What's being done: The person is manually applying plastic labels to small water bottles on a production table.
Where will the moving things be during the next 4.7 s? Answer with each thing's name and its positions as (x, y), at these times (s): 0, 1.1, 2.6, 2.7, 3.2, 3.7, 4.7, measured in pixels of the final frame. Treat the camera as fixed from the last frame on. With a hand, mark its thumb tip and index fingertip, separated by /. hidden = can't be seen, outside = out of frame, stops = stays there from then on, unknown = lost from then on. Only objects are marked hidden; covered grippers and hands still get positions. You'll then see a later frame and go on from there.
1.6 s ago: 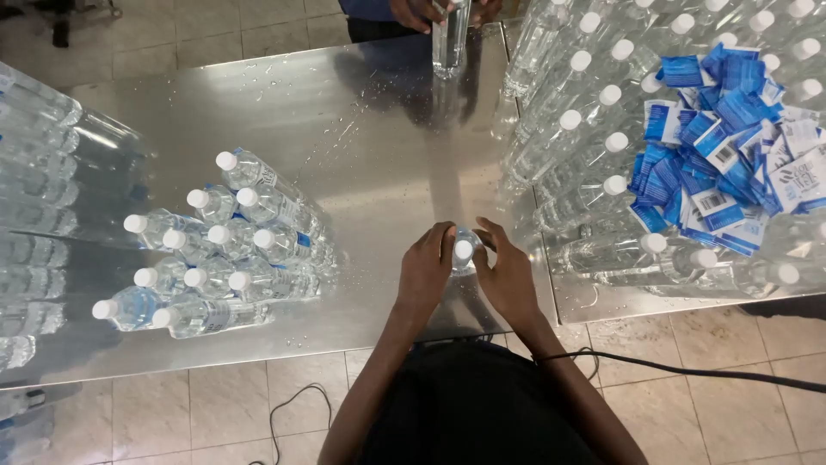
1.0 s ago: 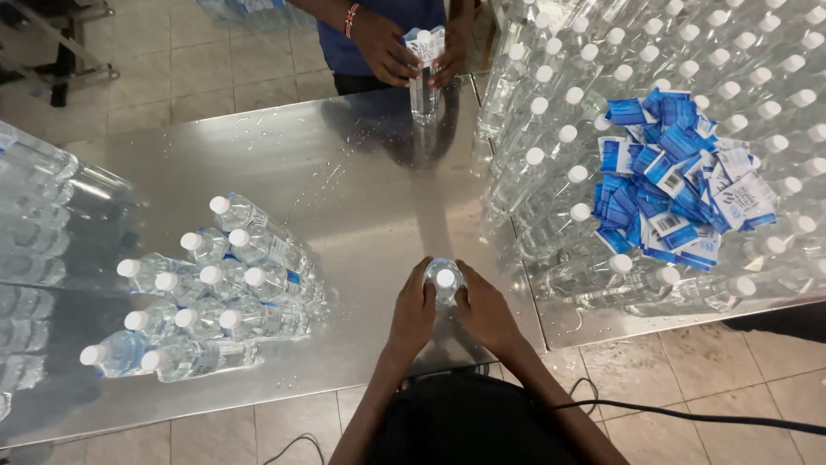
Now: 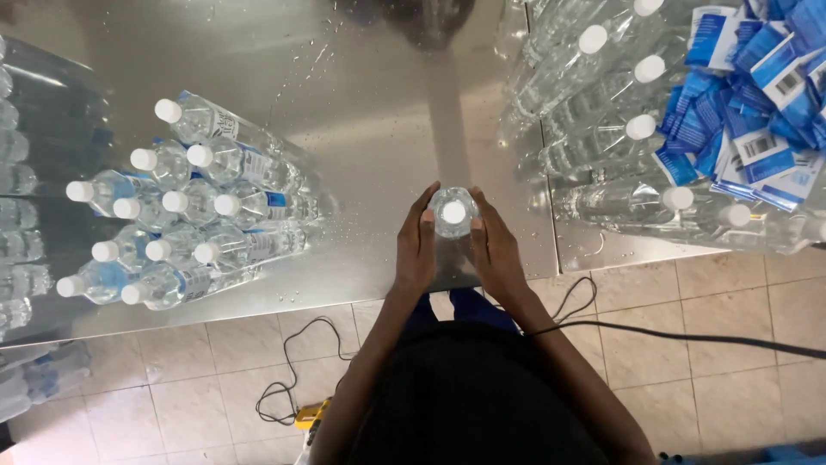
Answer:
clear water bottle with white cap: (453, 216) (449, 223) (267, 143) stops
clear water bottle with white cap: (591, 147) (591, 147) (591, 147) (591, 147) (535, 194) (463, 237) hidden
blue and white label sleeve: (453, 207) (448, 228) (270, 142) stops
left hand: (427, 211)/(434, 183) (419, 208)/(428, 196) (356, 248)/(356, 234) (389, 246)/(389, 229) (478, 257)/(480, 235) (460, 259)/(443, 224) (544, 280)/(530, 190)
right hand: (477, 221)/(473, 190) (481, 232)/(479, 198) (407, 146)/(413, 105) (525, 126)/(543, 88) (543, 158)/(556, 160) (452, 236)/(473, 217) (531, 262)/(526, 228)

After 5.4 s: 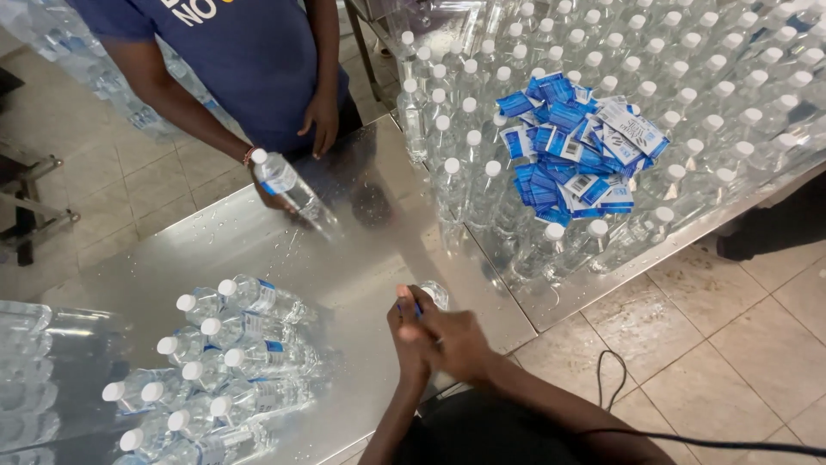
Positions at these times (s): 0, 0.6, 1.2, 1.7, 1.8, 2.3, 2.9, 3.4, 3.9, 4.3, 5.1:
blue and white label sleeve: (418, 310) (439, 343) (449, 326) (429, 326) (435, 333) (458, 344) (465, 367) (417, 279) (414, 275) (422, 284) (430, 287)
left hand: (404, 287)/(417, 321) (399, 288)/(418, 323) (443, 315)/(439, 296) (434, 313)/(424, 310) (435, 313)/(428, 311) (416, 326)/(428, 337) (446, 331)/(459, 342) (424, 287)/(408, 293) (424, 285)/(406, 287) (411, 284)/(415, 273) (420, 291)/(423, 280)
right hand: (406, 335)/(407, 322) (436, 333)/(430, 314) (452, 314)/(455, 312) (435, 327)/(441, 311) (440, 331)/(442, 308) (466, 327)/(467, 322) (473, 358)/(478, 348) (430, 306)/(437, 301) (438, 307)/(437, 303) (440, 317)/(441, 312) (436, 320)/(441, 302)

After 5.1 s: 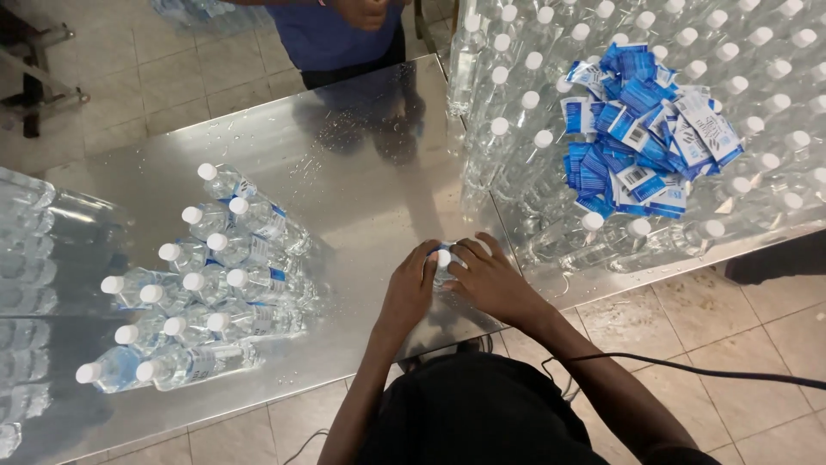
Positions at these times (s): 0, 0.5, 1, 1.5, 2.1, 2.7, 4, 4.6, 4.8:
clear water bottle with white cap: (444, 265) (441, 264) (441, 265) (440, 267) (438, 265) (426, 265) (288, 252) stops
clear water bottle with white cap: (483, 161) (483, 161) (483, 161) (483, 161) (483, 161) (483, 161) (454, 187) (442, 260) (442, 260)
blue and white label sleeve: (445, 252) (442, 252) (441, 255) (439, 263) (436, 268) (424, 270) (292, 251) stops
left hand: (436, 254)/(439, 243) (427, 260)/(429, 242) (429, 273)/(422, 245) (422, 274)/(421, 250) (414, 274)/(416, 265) (402, 270)/(401, 265) (385, 297)/(383, 279) (411, 295)/(410, 280) (407, 294)/(406, 281)
right hand: (444, 286)/(452, 269) (446, 291)/(444, 278) (457, 258)/(456, 240) (465, 259)/(454, 247) (465, 259)/(455, 245) (415, 289)/(437, 248) (447, 183)/(460, 145) (489, 240)/(495, 198) (697, 148)/(718, 116)

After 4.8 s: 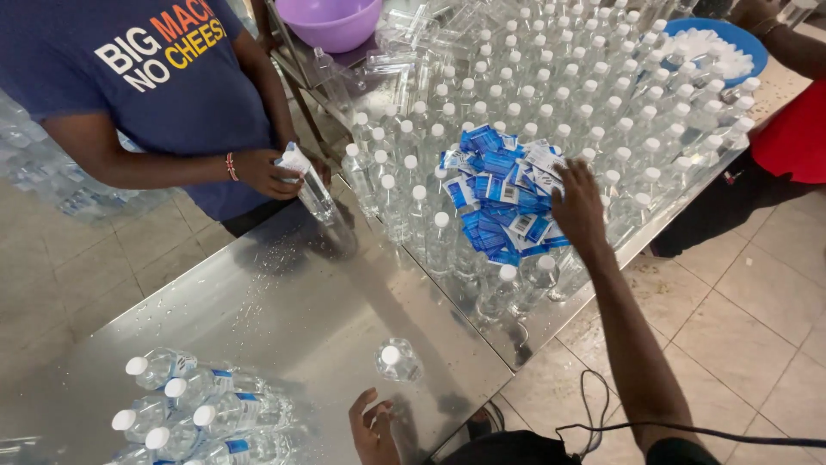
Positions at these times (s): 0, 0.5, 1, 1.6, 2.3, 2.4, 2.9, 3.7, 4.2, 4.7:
blue and white label sleeve: (547, 161) (541, 182) (398, 354) (388, 386) (412, 399) (411, 398) (421, 414) (431, 432) (422, 424) (388, 347)
left hand: (379, 407)/(374, 393) (393, 387)/(400, 377) (401, 362)/(388, 336) (369, 363)/(393, 393) (374, 366)/(399, 392) (383, 374)/(400, 368) (394, 388)/(395, 380) (413, 414)/(409, 419) (418, 406)/(400, 411) (387, 359)/(376, 362)
right hand: (555, 189)/(556, 162) (541, 193)/(531, 185) (421, 343)/(405, 329) (371, 435)/(402, 433) (403, 400)/(400, 380) (406, 394)/(408, 380) (408, 397)/(412, 395) (428, 426)/(433, 424) (442, 430)/(445, 426) (406, 363)/(402, 356)

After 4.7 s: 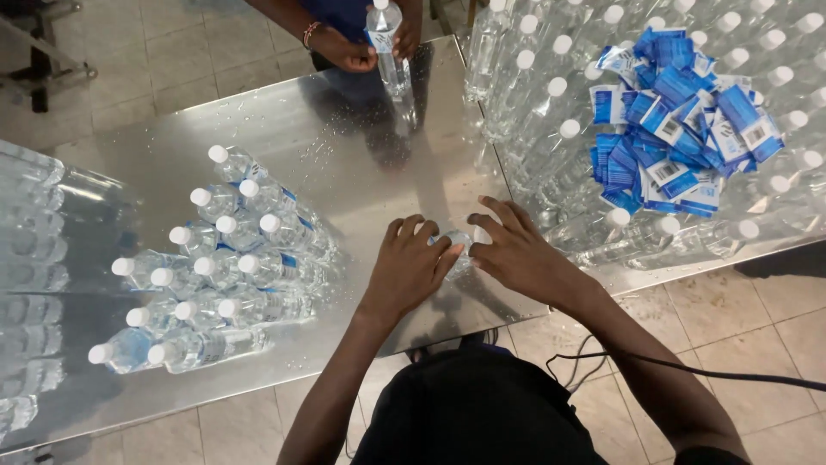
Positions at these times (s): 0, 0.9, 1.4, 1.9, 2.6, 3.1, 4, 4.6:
clear water bottle with white cap: (458, 256) (453, 232) (456, 232) (457, 232) (457, 242) (460, 253) (451, 259) (315, 195)
blue and white label sleeve: (462, 240) (449, 211) (453, 209) (455, 211) (457, 236) (459, 253) (450, 264) (319, 196)
left hand: (458, 251)/(442, 249) (435, 240)/(440, 221) (437, 248)/(437, 224) (437, 243)/(438, 223) (433, 252)/(433, 228) (432, 260)/(434, 236) (427, 260)/(427, 255) (348, 300)/(343, 280)
right hand: (473, 262)/(470, 255) (478, 243)/(474, 244) (472, 239)/(467, 222) (476, 238)/(463, 224) (481, 241)/(469, 226) (482, 252)/(472, 232) (439, 285)/(451, 244) (358, 236)/(372, 195)

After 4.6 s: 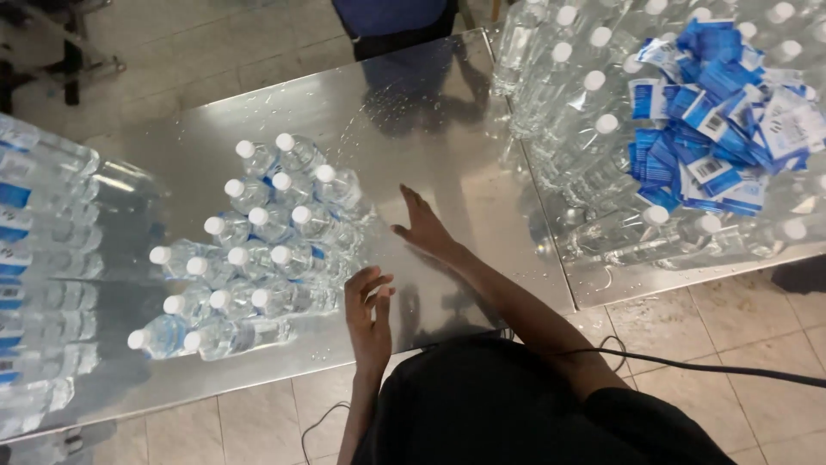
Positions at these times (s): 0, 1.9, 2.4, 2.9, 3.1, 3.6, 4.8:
blue and white label sleeve: (790, 125) (809, 117) (711, 145) (596, 219) (544, 254) (553, 263) (542, 269)
left hand: (381, 289)/(376, 270) (479, 327)/(475, 322) unknown
right hand: (386, 227)/(400, 187) (765, 149)/(773, 131) (711, 152)/(710, 137) (583, 221)/(584, 209) (532, 265)/(530, 237) (563, 246)/(561, 208) (529, 264)/(535, 258)

